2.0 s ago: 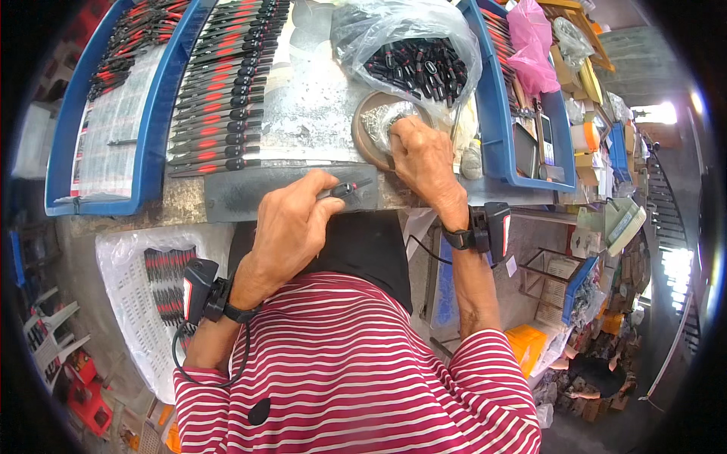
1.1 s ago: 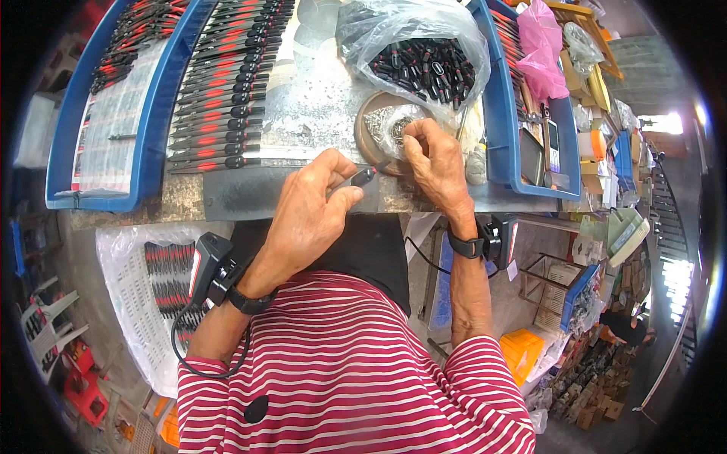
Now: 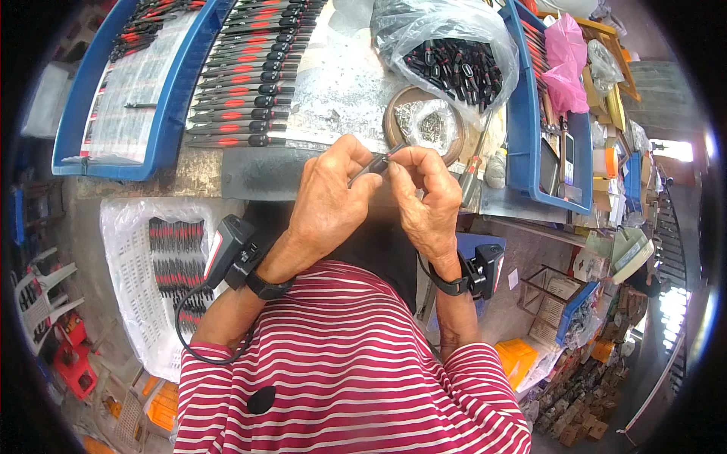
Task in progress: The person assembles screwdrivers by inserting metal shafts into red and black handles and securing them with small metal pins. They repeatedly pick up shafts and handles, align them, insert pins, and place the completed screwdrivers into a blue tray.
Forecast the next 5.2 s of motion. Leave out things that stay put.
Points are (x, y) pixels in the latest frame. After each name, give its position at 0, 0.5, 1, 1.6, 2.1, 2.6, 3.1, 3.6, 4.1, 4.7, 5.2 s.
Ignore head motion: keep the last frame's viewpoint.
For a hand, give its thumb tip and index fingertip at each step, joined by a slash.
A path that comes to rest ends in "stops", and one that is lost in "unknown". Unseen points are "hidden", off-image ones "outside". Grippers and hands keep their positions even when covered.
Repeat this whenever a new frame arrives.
black and red compass-like tool with black cap: (362, 174) (362, 179) (360, 203) (353, 222) (351, 229) (346, 211) (347, 203) (349, 201) (366, 219) (370, 223) (370, 225)
left hand: (371, 177)/(366, 165) (366, 184)/(362, 170) (354, 212)/(359, 192) (358, 232)/(349, 218) (359, 236)/(341, 226) (351, 219)/(344, 203) (351, 211)/(337, 200) (349, 210)/(344, 193) (373, 216)/(366, 217) (375, 215)/(368, 225) (373, 218)/(367, 229)
right hand: (394, 167)/(397, 158) (389, 176)/(397, 159) (374, 210)/(378, 189) (366, 231)/(370, 209) (362, 234)/(367, 214) (357, 208)/(360, 201) (358, 201)/(364, 195) (367, 203)/(364, 194) (376, 221)/(373, 215) (381, 222)/(381, 219) (377, 224)/(378, 223)

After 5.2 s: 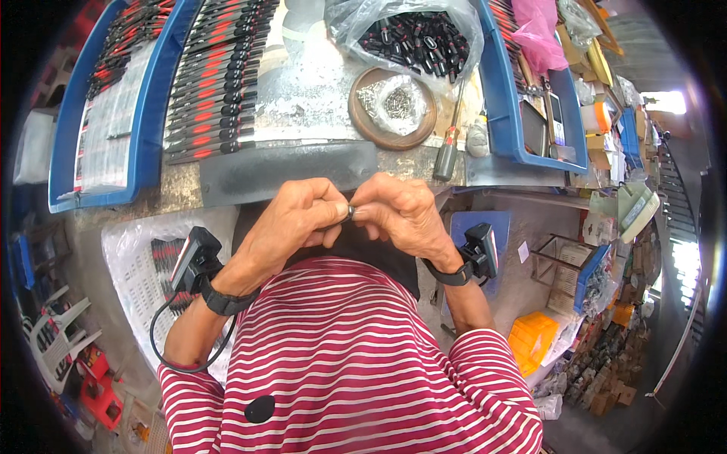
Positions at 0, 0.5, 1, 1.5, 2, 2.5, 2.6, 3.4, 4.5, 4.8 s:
black and red compass-like tool with black cap: (346, 212) (346, 191) (340, 185) (339, 168) (355, 162) (358, 153) (359, 154) (348, 153) (343, 160) (343, 168)
left hand: (347, 204)/(344, 216) (343, 192)/(347, 195) (331, 190)/(340, 186) (337, 176)/(339, 172) (350, 172)/(353, 163) (353, 162)/(360, 155) (353, 160)/(361, 154) (345, 158)/(353, 151) (337, 168)/(344, 166) (340, 169)/(342, 169)
right hand: (354, 210)/(355, 209) (411, 117)/(409, 114) (401, 122)/(401, 119) (395, 116)/(399, 113) (411, 117)/(410, 118) (392, 148)/(393, 146) (391, 149)/(392, 146) (374, 153)/(373, 156) (370, 145)/(363, 158) (355, 149)/(349, 154)

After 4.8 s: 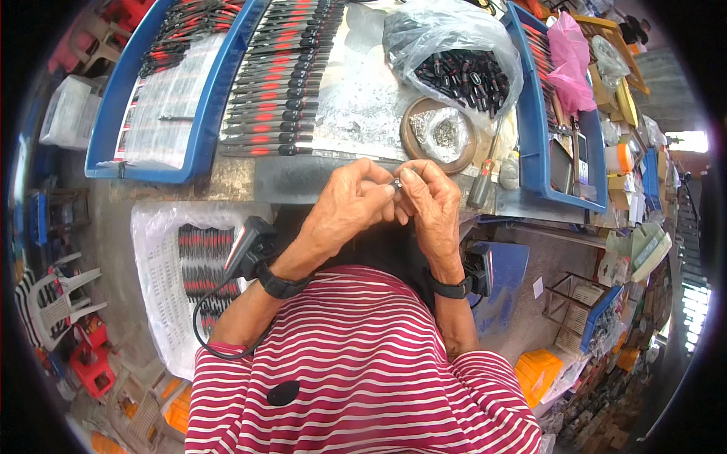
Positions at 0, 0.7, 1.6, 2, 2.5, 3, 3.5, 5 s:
black and red compass-like tool with black cap: (392, 185) (386, 202) (407, 212) (404, 212) (401, 216) (398, 217) (402, 217) (399, 204)
left hand: (390, 186)/(390, 186) (388, 187)/(381, 199) (406, 200)/(404, 207) (409, 200)/(401, 205) (407, 209)/(394, 212) (405, 210)/(389, 225) (408, 210)/(389, 226) (393, 219)/(388, 211)
right hand: (406, 170)/(398, 173) (405, 174)/(393, 186) (423, 183)/(415, 194) (430, 182)/(420, 199) (429, 185)/(416, 197) (428, 182)/(419, 202) (430, 181)/(422, 201) (404, 202)/(400, 198)

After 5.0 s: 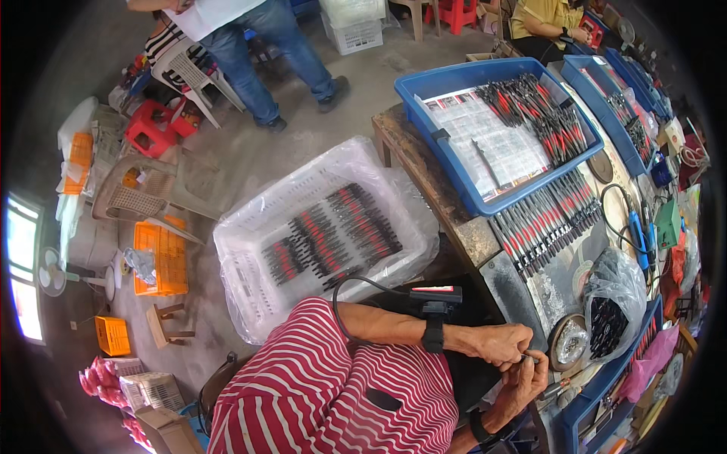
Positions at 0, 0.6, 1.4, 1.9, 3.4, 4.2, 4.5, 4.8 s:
black and red compass-like tool with black cap: (525, 355) (522, 360) (518, 345) (514, 344) hidden hidden hidden hidden
slim black tool leg with metal tip: (486, 163) (486, 163) (486, 163) (486, 163) (486, 163) (486, 163) (493, 181) (494, 182)
left hand: (513, 359)/(515, 352) (512, 364)/(512, 357) (519, 347)/(519, 340) (514, 343)/(519, 336) (504, 152)/(506, 149) (480, 165)/(490, 166) (478, 167)/(486, 167) (479, 169)/(486, 170)
right hand: (531, 357)/(527, 353) (529, 361)/(524, 358) (531, 359)/(542, 344) (514, 355)/(528, 341) (572, 231)/(576, 231) stops

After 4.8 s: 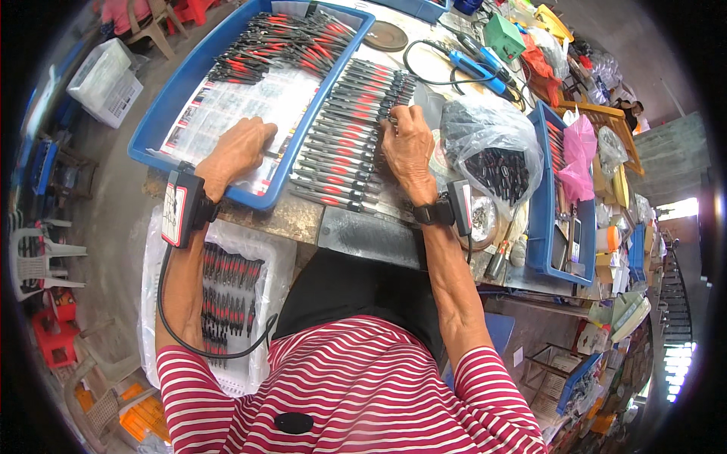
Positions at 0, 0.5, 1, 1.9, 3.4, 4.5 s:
slim black tool leg with metal tip: (269, 153) (275, 129) (395, 120) (480, 260) (511, 298) (471, 296)
black tool leg with red grip: hidden hidden hidden (543, 207) (445, 259) (451, 291)
left hand: (256, 148)/(263, 143) (242, 126)/(247, 120) (292, 119)/(301, 100) (392, 247)/(394, 237) (431, 285)/(438, 281) (423, 278)/(428, 274)
right hand: (388, 122)/(394, 115) (467, 199)/(474, 190) (560, 242)/(564, 238) (546, 214)/(544, 211) (454, 274)/(463, 271) (446, 291)/(451, 284)

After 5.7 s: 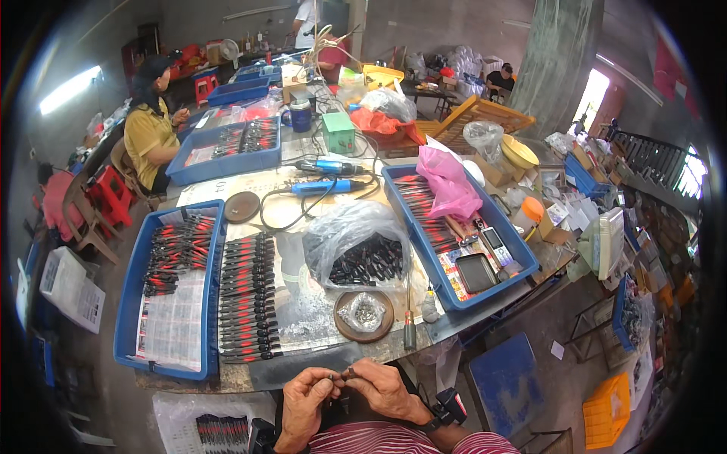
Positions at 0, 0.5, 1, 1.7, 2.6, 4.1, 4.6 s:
slim black tool leg with metal tip: (338, 388) (334, 382) (322, 377) (324, 387) (336, 389) (352, 394) (370, 384)
black tool leg with red grip: (349, 377) (355, 373) (346, 369) (338, 384) (339, 388) (356, 389) (372, 378)
left hand: (329, 380)/(334, 376) (325, 372)/(337, 368) (315, 361)/(326, 357) (323, 364)/(322, 360) (331, 366)/(330, 365) (360, 369)/(361, 374) (371, 373)/(374, 372)
right hand: (350, 381)/(350, 373) (353, 382)/(353, 369) (342, 369)/(341, 355) (334, 380)/(336, 355) (334, 381)/(333, 356) (370, 357)/(361, 354) (385, 345)/(375, 342)

